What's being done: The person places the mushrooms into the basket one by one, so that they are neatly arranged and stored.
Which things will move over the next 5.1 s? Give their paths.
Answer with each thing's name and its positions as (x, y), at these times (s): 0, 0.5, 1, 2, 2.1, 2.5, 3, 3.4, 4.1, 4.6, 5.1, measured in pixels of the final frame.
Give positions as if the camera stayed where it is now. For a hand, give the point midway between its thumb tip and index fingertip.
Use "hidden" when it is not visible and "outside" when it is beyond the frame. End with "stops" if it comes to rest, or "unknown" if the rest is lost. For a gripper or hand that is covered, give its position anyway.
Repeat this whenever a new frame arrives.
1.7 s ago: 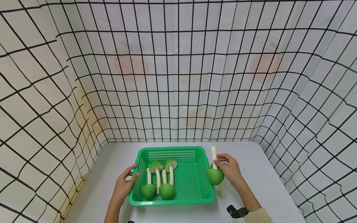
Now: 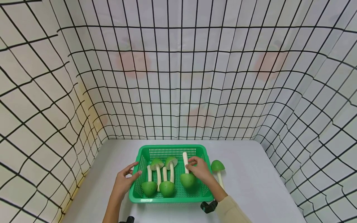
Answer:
green-capped mushroom with white stem: (187, 175) (185, 178) (182, 180) stops
right hand: (189, 163) (187, 165) (184, 168) (184, 172) (184, 172) (185, 171) (188, 167) (192, 165) (211, 162) (221, 166) (226, 175)

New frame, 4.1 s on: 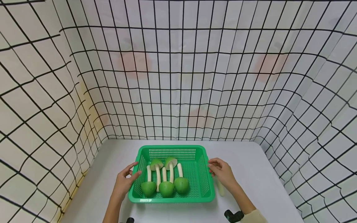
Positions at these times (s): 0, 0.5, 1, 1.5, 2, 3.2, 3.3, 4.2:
green-capped mushroom with white stem: (220, 187) (220, 187) (220, 187) (219, 172) (222, 167) (214, 152) (212, 153) (197, 156)
right hand: (211, 163) (220, 167) (225, 175) (221, 180) (223, 176) (213, 160) (211, 161) (197, 163)

